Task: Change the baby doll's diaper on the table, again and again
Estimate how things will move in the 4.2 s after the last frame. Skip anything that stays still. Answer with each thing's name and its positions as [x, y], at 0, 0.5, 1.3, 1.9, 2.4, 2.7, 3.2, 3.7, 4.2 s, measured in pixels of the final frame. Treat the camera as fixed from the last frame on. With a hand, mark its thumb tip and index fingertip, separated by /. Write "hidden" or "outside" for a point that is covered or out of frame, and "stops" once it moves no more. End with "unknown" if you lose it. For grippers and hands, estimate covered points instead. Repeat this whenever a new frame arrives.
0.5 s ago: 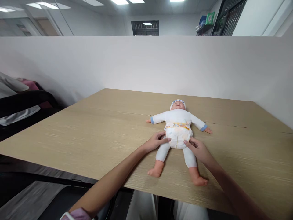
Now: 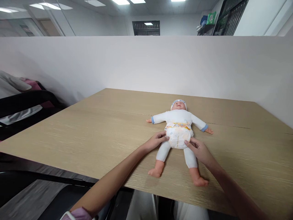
left hand: [170, 139]/[172, 137] [169, 138]/[172, 138] [170, 137]/[172, 139] [170, 135]/[172, 137] [170, 134]/[171, 138] [170, 133]/[168, 138] [166, 131]/[164, 132] [167, 136]/[172, 127] [165, 123]/[168, 117]
right hand: [184, 141]/[184, 145] [184, 141]/[184, 144] [184, 141]/[186, 146] [184, 140]/[187, 146] [185, 139]/[193, 148] [186, 138]/[190, 144] [195, 135]/[196, 139] [190, 139]/[186, 129] [195, 126]/[194, 119]

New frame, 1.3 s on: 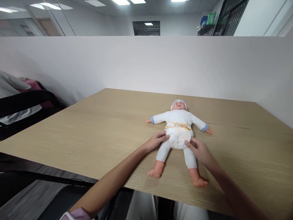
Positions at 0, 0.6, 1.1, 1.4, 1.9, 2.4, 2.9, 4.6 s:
baby doll in white outfit: [179, 126] [179, 126] [179, 126] [179, 126] [179, 126] [179, 126] [179, 125] outside
white disposable diaper: [179, 136] [178, 136] [178, 136] [178, 136] [179, 135] [178, 136] [178, 134] outside
left hand: [170, 137]/[172, 139] [170, 135]/[172, 138] [170, 134]/[171, 139] [170, 134]/[168, 138] [166, 132]/[164, 132] [167, 136]/[172, 127] [165, 124]/[168, 117] unknown
right hand: [184, 141]/[186, 146] [184, 141]/[187, 146] [185, 140]/[193, 148] [186, 139]/[190, 144] [195, 135]/[196, 140] [190, 140]/[186, 129] [195, 126]/[194, 119] outside

